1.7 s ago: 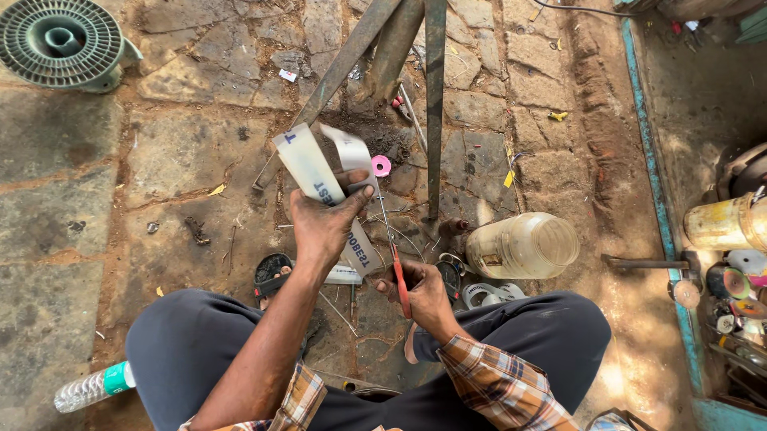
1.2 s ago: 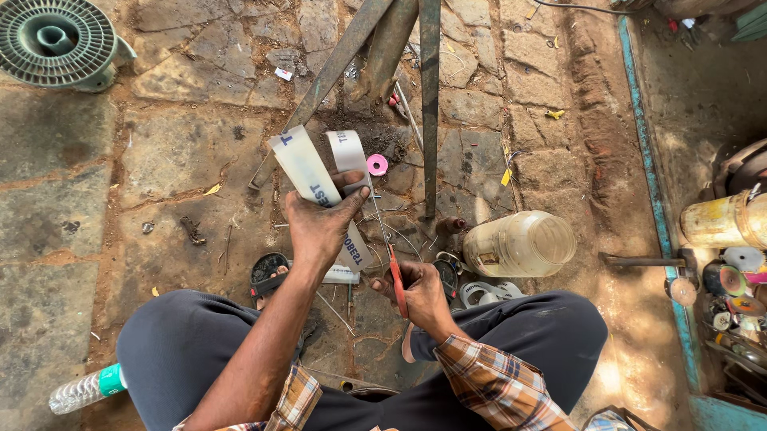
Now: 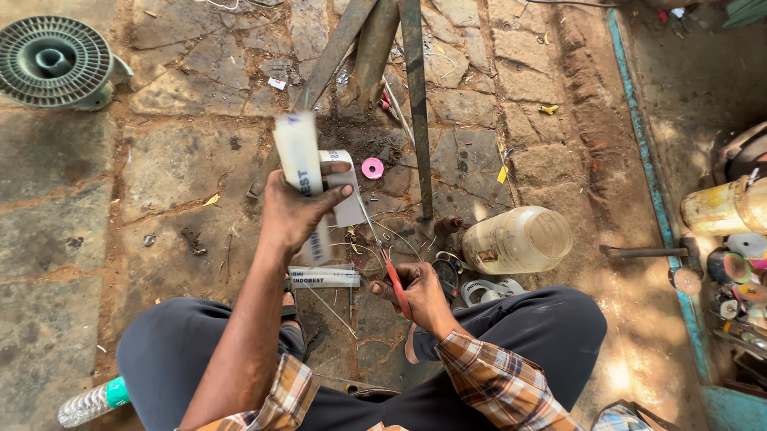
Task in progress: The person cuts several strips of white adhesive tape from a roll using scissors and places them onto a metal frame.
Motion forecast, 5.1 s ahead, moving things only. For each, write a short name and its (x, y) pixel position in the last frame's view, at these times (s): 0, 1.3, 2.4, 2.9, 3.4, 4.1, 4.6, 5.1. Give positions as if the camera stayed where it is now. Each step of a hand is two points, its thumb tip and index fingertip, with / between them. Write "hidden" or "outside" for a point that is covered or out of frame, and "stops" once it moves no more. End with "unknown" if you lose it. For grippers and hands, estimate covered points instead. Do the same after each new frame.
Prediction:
red-handled scissors: (387, 261) (397, 255) (394, 252) (396, 249) (395, 250) (392, 249) (396, 247) (409, 241)
bundle of white printed strips: (302, 177) (322, 192) (317, 186) (329, 197) (320, 187) (316, 185) (333, 195) (332, 196)
white printed strip: (343, 189) (349, 166) (353, 187) (363, 192) (369, 217) (374, 235) (383, 249) (386, 246)
left hand: (349, 194)/(343, 175) (372, 210)/(359, 176) (364, 199)/(356, 175) (375, 214)/(364, 183) (367, 200)/(357, 176) (365, 198)/(357, 179) (375, 209)/(367, 191) (374, 206)/(366, 183)
right hand: (373, 289)/(392, 297) (380, 278)/(397, 286) (376, 276)/(394, 284) (378, 272)/(394, 283) (379, 276)/(387, 279) (376, 274)/(382, 274) (379, 271)/(393, 277) (391, 257)/(398, 243)

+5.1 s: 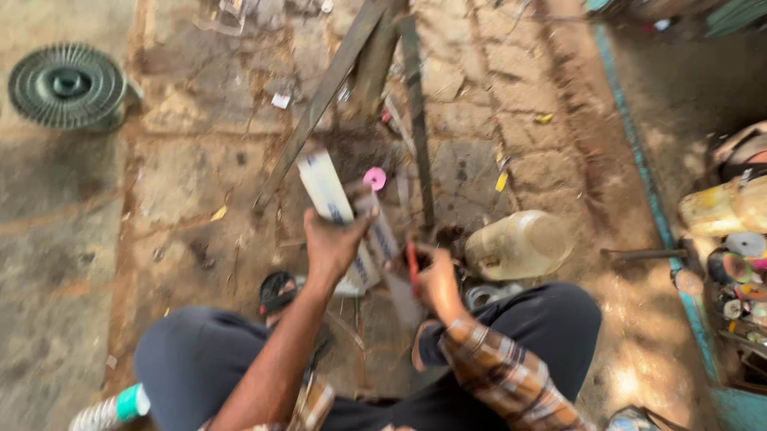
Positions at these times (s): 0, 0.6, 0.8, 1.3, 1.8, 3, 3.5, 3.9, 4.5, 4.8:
red-handled scissors: (410, 245) (349, 272) (344, 287) (419, 192) (434, 222) (396, 275) (398, 270) (400, 265) stops
bundle of white printed strips: (332, 204) (166, 216) (166, 198) (323, 185) (354, 210) (317, 200) (324, 206) (337, 213) (319, 200) (328, 206)
white printed strip: (387, 251) (329, 291) (326, 292) hidden hidden hidden hidden hidden hidden hidden
white printed strip: hidden hidden (249, 210) (352, 233) (396, 241) (347, 189) (358, 192) (369, 196) (359, 208) (363, 207)
left hand: (374, 212)/(365, 190) (128, 195)/(174, 166) (167, 172)/(198, 161) (350, 192)/(349, 201) (390, 226)/(384, 236) (362, 215)/(357, 195) (371, 224)/(363, 199) (379, 233)/(371, 206) (367, 216)/(359, 194) (374, 225)/(366, 200)
right hand: (392, 262)/(399, 249) (349, 282)/(354, 285) (341, 287)/(353, 294) (395, 210)/(394, 199) (410, 240)/(411, 224) (380, 302)/(392, 303) (380, 297)/(400, 303) (381, 293)/(399, 299) (377, 296)/(393, 302) (378, 293)/(391, 297)

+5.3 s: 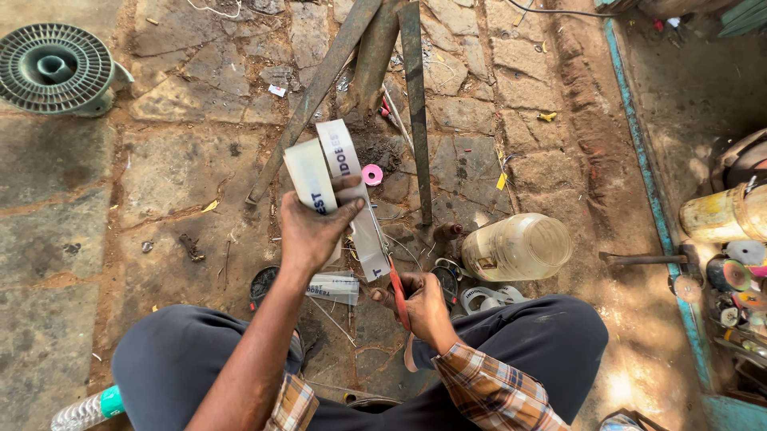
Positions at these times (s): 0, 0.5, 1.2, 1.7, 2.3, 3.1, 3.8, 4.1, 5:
red-handled scissors: (392, 267) (393, 265) (389, 265) (393, 262) (391, 263) (395, 258) (384, 242) (346, 279) (327, 287)
bundle of white printed strips: (313, 186) (324, 198) (316, 194) (326, 200) (322, 200) (335, 209) (247, 204) (182, 216) (194, 179)
white printed strip: (354, 200) (362, 205) (359, 221) (370, 231) (366, 219) (375, 228) (349, 227) (331, 290) (315, 288)
left hand: (361, 207)/(354, 187) (370, 217)/(362, 189) (363, 207)/(355, 181) (372, 219)/(365, 196) (367, 211)/(357, 192) (380, 225)/(372, 202) (260, 188)/(270, 180) (137, 199)/(195, 187) (214, 167)/(234, 162)
right hand: (373, 295)/(389, 303) (374, 293)/(386, 296) (372, 291)/(379, 293) (376, 289)/(387, 291) (374, 286)/(391, 296) (378, 282)/(392, 291) (374, 246)/(375, 246) (344, 281)/(349, 285) (320, 267)/(327, 271)

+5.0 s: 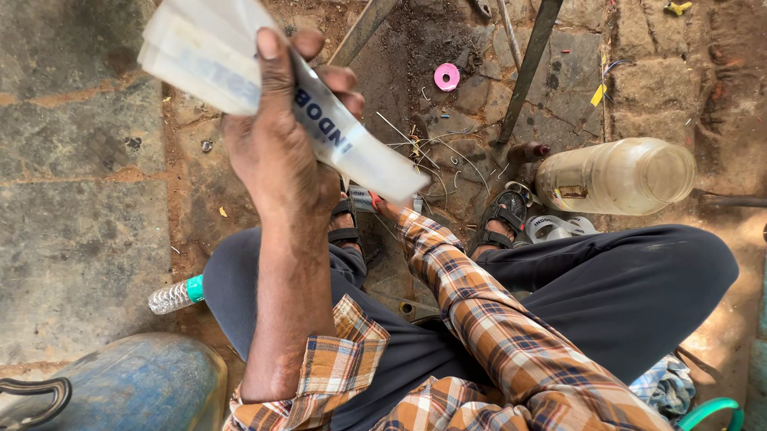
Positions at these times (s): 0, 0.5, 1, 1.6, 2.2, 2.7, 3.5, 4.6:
red-handled scissors: (374, 199) (482, 116) (496, 189) (484, 201) (488, 201) stops
bundle of white printed strips: (228, 72) (313, 59) (397, 87) (409, 92) (412, 97) (434, 117) (421, 102) (422, 94)
white printed strip: (318, 114) (383, 97) (426, 41) (443, 47) (446, 50) (472, 66) (466, 72) (470, 132)
left hand: (257, 54)/(285, 43) (378, 57)/(368, 57) (444, 104)/(436, 75) (465, 128)/(463, 89) (466, 135)/(460, 95) (490, 155)/(485, 108) (483, 139)/(475, 97) (478, 129)/(473, 90)
right hand: (368, 177)/(375, 181) (461, 130)/(462, 137) (473, 211)/(466, 203) (463, 237)/(462, 228) (465, 236)/(475, 242) (466, 229)/(487, 238) (465, 230)/(480, 238) (467, 226)/(472, 228)

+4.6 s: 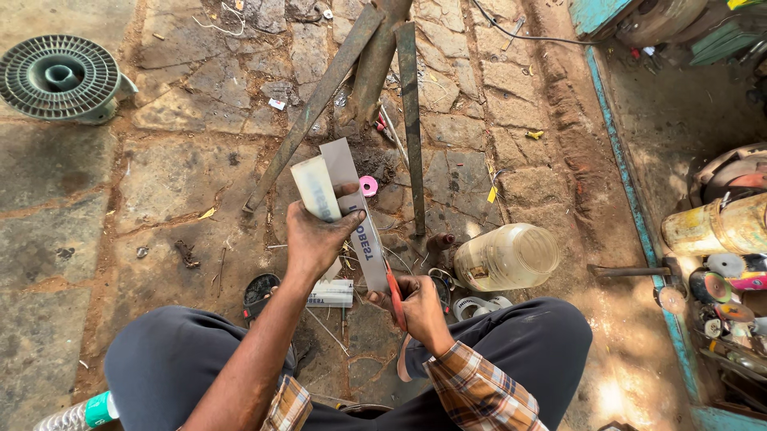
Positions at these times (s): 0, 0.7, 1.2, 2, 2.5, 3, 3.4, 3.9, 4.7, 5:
red-handled scissors: (388, 271) (387, 271) (390, 264) (399, 257) (358, 273) (350, 274) (397, 216) (391, 274) stops
bundle of white printed strips: (318, 195) (308, 187) (326, 200) (341, 207) (216, 212) (189, 179) (273, 172) (305, 184) (321, 190) (321, 189)
white printed strip: (355, 218) (363, 241) (374, 259) (386, 270) (334, 298) (331, 300) hidden hidden hidden hidden
white printed strip: hidden hidden hidden hidden hidden (251, 204) (315, 200) (346, 193) (354, 191) (353, 186)
left hand: (360, 216)/(353, 192) (355, 205)/(346, 186) (369, 220)/(362, 196) (381, 234)/(375, 209) (185, 183)/(224, 192) (218, 164)/(243, 161) (312, 182)/(306, 175) (353, 201)/(342, 179) (365, 213)/(352, 183) (367, 213)/(355, 182)
right hand: (371, 295)/(380, 299) (369, 298)/(373, 295) (374, 286)/(376, 285) (379, 277)/(382, 279) (348, 278)/(351, 278) (337, 282)/(346, 282) (379, 237)/(381, 231) (377, 300)/(373, 290) (379, 302)/(380, 295) (380, 302)/(384, 299)

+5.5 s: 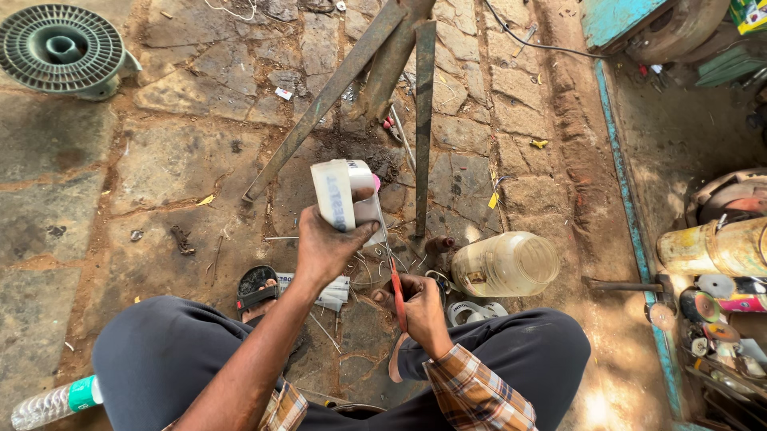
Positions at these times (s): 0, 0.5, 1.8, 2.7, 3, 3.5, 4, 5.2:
red-handled scissors: (393, 271) (394, 274) (390, 269) (392, 267) (392, 267) (393, 265) (396, 259) (331, 283)
bundle of white printed strips: (334, 200) (325, 191) (326, 188) (324, 184) (327, 187) (333, 197) (348, 208) (203, 174)
white printed strip: (366, 204) (364, 208) (363, 211) (363, 213) (370, 231) (375, 237) (381, 241) (318, 296)
left hand: (377, 224)/(364, 194) (370, 213)/(361, 190) (370, 216)/(364, 189) (365, 209)/(360, 184) (370, 215)/(364, 186) (377, 225)/(370, 195) (385, 237)/(379, 209) (207, 148)/(232, 145)
right hand: (374, 295)/(387, 299) (374, 293)/(393, 302) (372, 291)/(383, 299) (373, 291)/(385, 297) (373, 289)/(386, 295) (374, 288)/(384, 292) (383, 278)/(390, 286) (329, 288)/(337, 293)

